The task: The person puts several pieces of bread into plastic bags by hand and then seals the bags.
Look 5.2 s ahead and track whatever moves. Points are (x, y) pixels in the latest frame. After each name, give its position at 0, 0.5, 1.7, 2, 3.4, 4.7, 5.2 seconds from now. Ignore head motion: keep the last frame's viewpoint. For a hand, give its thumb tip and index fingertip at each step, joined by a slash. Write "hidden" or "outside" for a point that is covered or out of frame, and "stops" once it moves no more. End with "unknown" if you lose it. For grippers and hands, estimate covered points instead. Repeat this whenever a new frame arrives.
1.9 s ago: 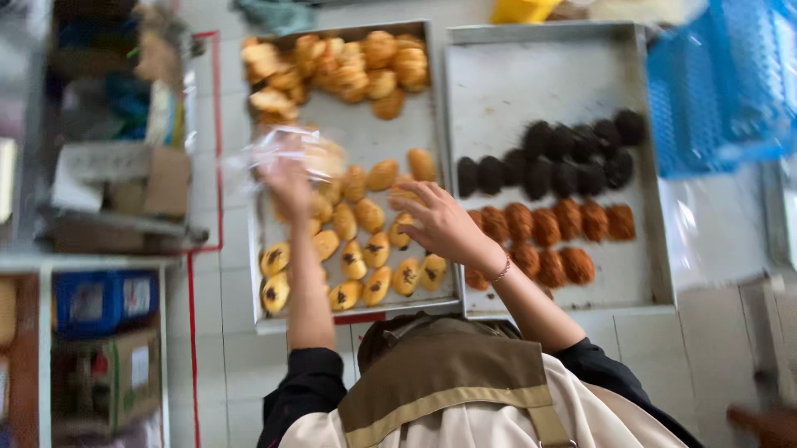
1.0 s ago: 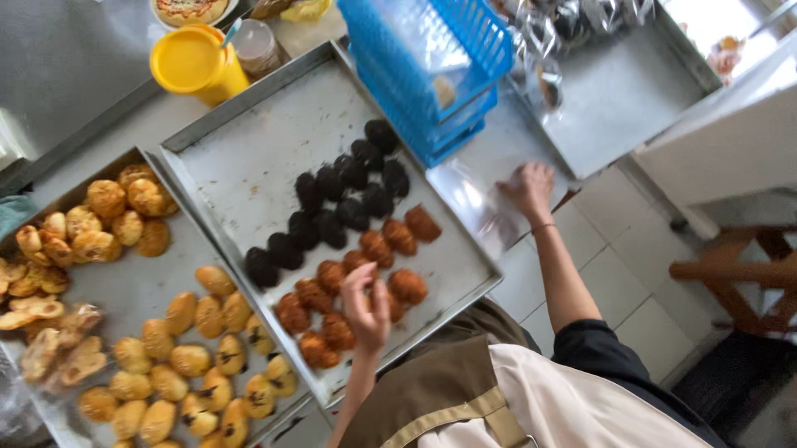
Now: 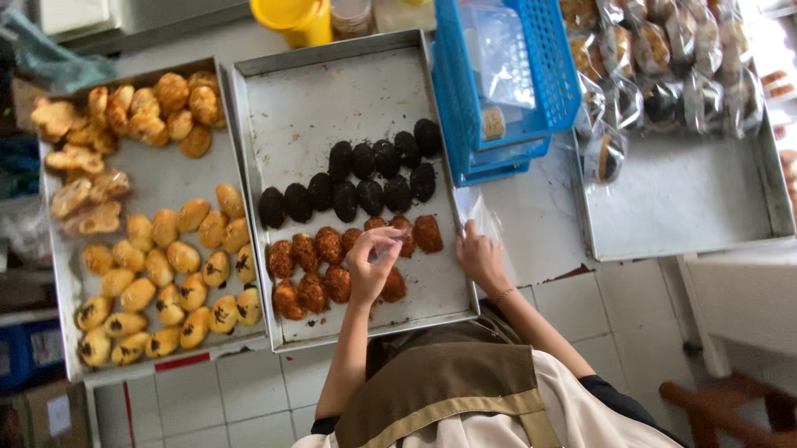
reddish-brown topped bun: (394, 286) (394, 286) (394, 286) (394, 286) (433, 242) (415, 245) (421, 270)
small clear plastic bag: (385, 245) (426, 225) (432, 257) (403, 270) (402, 268) (414, 262) (420, 274)
bunch of clear plastic bags with red strips: (481, 220) (499, 227) stops
left hand: (396, 241)/(394, 242) (412, 221)/(419, 229) (432, 254)/(439, 248) (389, 264)/(390, 261) (399, 264)/(397, 261) (417, 253)/(403, 235) (397, 252)/(415, 245)
right hand: (456, 239)/(467, 229) (442, 224)/(438, 209) (437, 276)/(431, 271) (420, 279)/(408, 273) (449, 230)/(439, 229) (434, 245)/(429, 227) (426, 258)/(417, 244)

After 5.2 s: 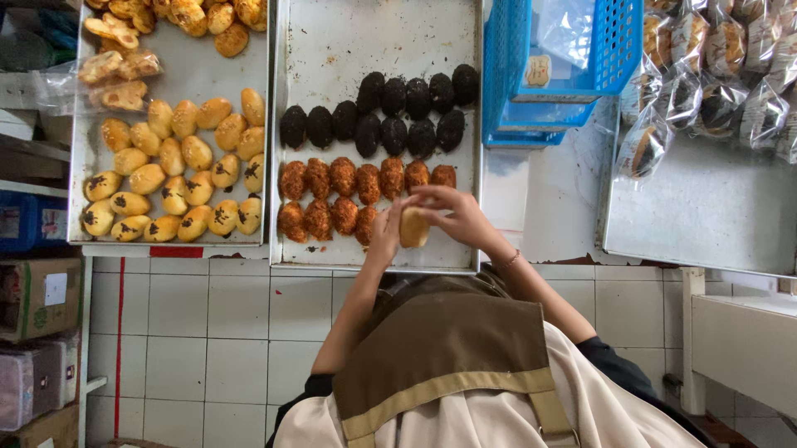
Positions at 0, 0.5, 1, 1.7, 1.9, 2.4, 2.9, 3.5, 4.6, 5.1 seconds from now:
reddish-brown topped bun: (413, 225) (422, 219) (421, 231) (433, 250) (432, 257) (449, 265) stops
small clear plastic bag: (413, 233) (421, 232) (425, 237) (434, 257) (435, 270) (453, 280) stops
bunch of clear plastic bags with red strips: (504, 194) (504, 194) (504, 194) (504, 194) (504, 194) (500, 217) (492, 228) (497, 233) (606, 214) (508, 243)
left hand: (396, 204)/(416, 204) (406, 209)/(418, 189) (411, 217)/(429, 199) (428, 263)/(450, 253) (415, 265)/(433, 260) (461, 218)/(458, 193) (492, 236)/(488, 228) (491, 244)/(479, 234) (445, 192)/(445, 191) (493, 214)/(492, 204)
right hand: (421, 214)/(416, 199) (429, 209)/(427, 206) (442, 226)/(441, 220) (490, 225)/(491, 213) (497, 224)/(513, 221) (517, 209)/(513, 208) (533, 208)/(536, 195) (517, 225)/(519, 210) (657, 226)/(654, 224) (555, 233)/(556, 229)

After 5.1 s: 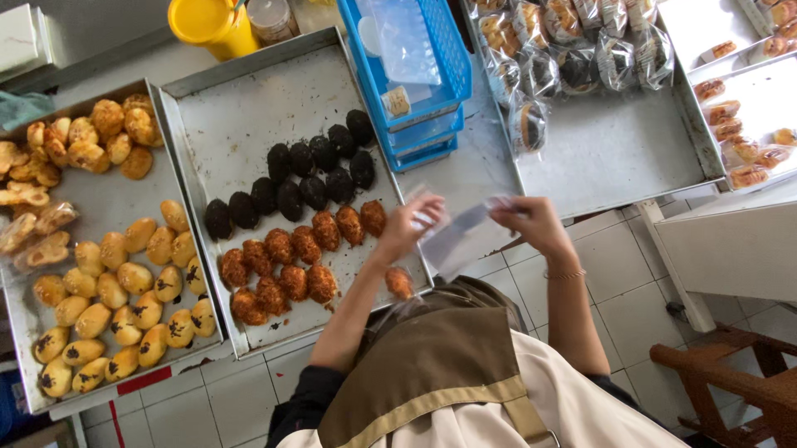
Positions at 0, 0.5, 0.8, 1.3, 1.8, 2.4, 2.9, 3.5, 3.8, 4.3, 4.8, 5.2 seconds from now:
reddish-brown topped bun: (374, 218) (374, 218) (374, 218) (374, 218) (374, 218) (382, 194) (385, 201) (382, 229) (381, 220) (372, 229) (373, 230) (382, 287)
small clear plastic bag: hidden (422, 219) (395, 209) (406, 252) (388, 251) (335, 251) (342, 239) (368, 247) (380, 240) (381, 245) (379, 244) (387, 299)
bunch of clear plastic bags with red strips: (463, 234) (463, 218) (474, 217) (471, 202) stops
left hand: (438, 215)/(434, 205) (406, 204)/(409, 198) (385, 216)/(393, 215) (393, 222)/(393, 218) (379, 247)/(385, 238) (324, 258)/(325, 252) (331, 243)/(334, 238) (364, 232)/(364, 223) (396, 234)/(377, 210) (352, 227)/(367, 212) (356, 232)/(363, 213) (369, 294)/(392, 284)
right hand: (497, 210)/(497, 207) (466, 211)/(475, 182) (448, 208)/(456, 180) (406, 219)/(401, 205) (388, 267)/(387, 264) (396, 216)/(375, 176) (404, 205)/(399, 177) (397, 235)/(385, 204) (388, 221)/(392, 201) (386, 213)/(378, 199) (385, 216)/(383, 213) (426, 202)/(423, 190)

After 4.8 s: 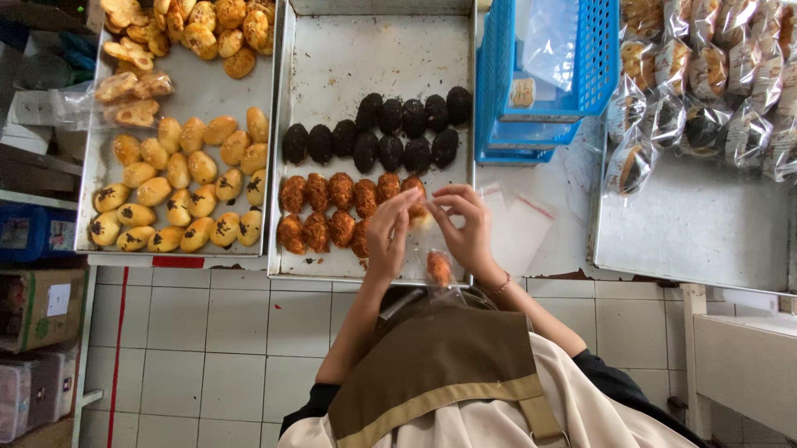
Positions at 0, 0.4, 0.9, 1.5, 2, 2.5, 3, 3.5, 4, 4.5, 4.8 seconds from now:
reddish-brown topped bun: (417, 214) (402, 270) (408, 251) stops
reddish-brown topped bun: (412, 188) (412, 188) (412, 188) (412, 188) (412, 188) (412, 188) (421, 180) (419, 190) (421, 204) (422, 201) (423, 208)
small clear plastic bag: (417, 229) (402, 283) (405, 275) (410, 264) stops
small clear plastic bag: hidden hidden (523, 220) (438, 235) (394, 234) (373, 221) (366, 212) (383, 204) (392, 221) stops
left hand: (400, 209)/(412, 194) (388, 272)/(411, 271) (393, 243)/(403, 238) (426, 211)/(428, 213) (386, 220)/(388, 221) (366, 218)/(374, 216) (357, 204)/(360, 200) (377, 201)/(379, 198) (392, 201)/(393, 200) (397, 199)/(398, 200) (399, 201)/(402, 200)
right hand: (433, 205)/(432, 202) (473, 208)/(475, 196) (513, 226)/(523, 204) (453, 203)/(459, 176) (387, 242)/(381, 221) (377, 234)/(374, 230) (418, 201)/(428, 155) (425, 207)/(428, 173) (431, 215)/(426, 187) (432, 215)/(429, 183) (429, 217)/(426, 190)

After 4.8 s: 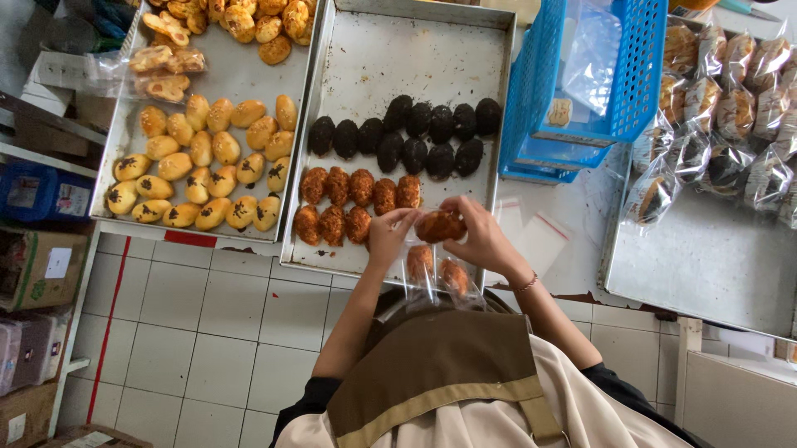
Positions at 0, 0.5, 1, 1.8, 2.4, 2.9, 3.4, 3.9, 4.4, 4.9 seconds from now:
reddish-brown topped bun: (441, 225) (442, 211) (445, 204) (438, 199) (440, 196) (437, 200) (444, 197) (433, 200) (436, 207) (440, 210)
small clear plastic bag: (411, 234) (415, 230) (420, 225) (426, 215) (426, 213) (425, 215) (431, 213) (430, 216) (437, 215) (440, 218)
left hand: (416, 213)/(418, 213) (433, 230)/(424, 206) (433, 232)/(427, 204) (430, 224)/(422, 193) (423, 205)/(418, 197) (424, 198)/(422, 193) (441, 213)/(432, 193) (419, 204)/(427, 190) (419, 202)/(428, 185) (422, 206)/(423, 194)
right hand: (446, 235)/(447, 208) (452, 217)/(458, 201) (449, 212)/(462, 190) (436, 207)/(455, 183) (435, 204)/(456, 182) (433, 208)/(450, 186) (443, 201)/(461, 184) (452, 191)/(449, 185) (458, 198)/(458, 196) (462, 202)/(462, 201)

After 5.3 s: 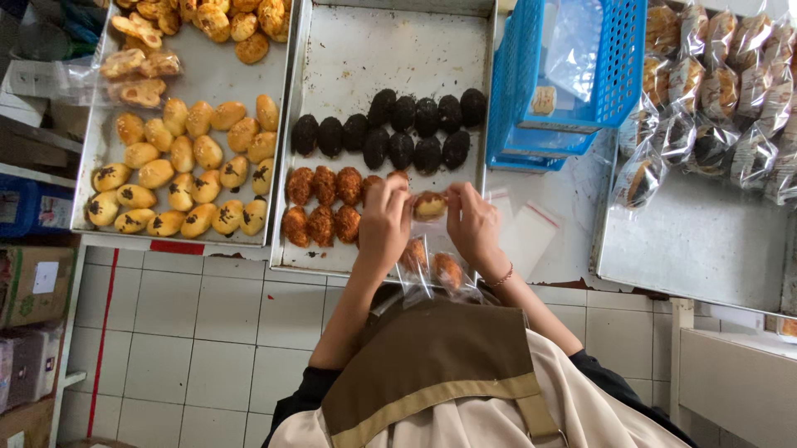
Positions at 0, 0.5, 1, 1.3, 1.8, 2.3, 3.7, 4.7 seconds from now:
reddish-brown topped bun: (428, 207) (427, 205) (448, 228) (450, 251) stops
reddish-brown topped bun: (397, 180) (397, 180) (397, 180) (397, 180) (397, 180) (397, 180) (397, 180) (419, 177)
small clear plastic bag: (428, 218) (427, 211) (446, 237) (443, 261) (451, 259) stops
small clear plastic bag: hidden hidden hidden (507, 236) (483, 215) (451, 220) (401, 211) (369, 194)
left hand: (414, 197)/(408, 196) (416, 197)/(409, 190) (437, 258)/(432, 252) (432, 280)/(433, 271) (480, 234)/(483, 228) (445, 215)/(447, 213) (385, 214)/(390, 210) (356, 196)/(358, 190)
right hand: (450, 193)/(451, 194) (453, 195)/(454, 192) (480, 236)/(479, 225) (506, 245)/(525, 220) (488, 237)/(504, 212) (472, 199)/(473, 193) (401, 232)/(390, 226) (420, 193)/(429, 157)

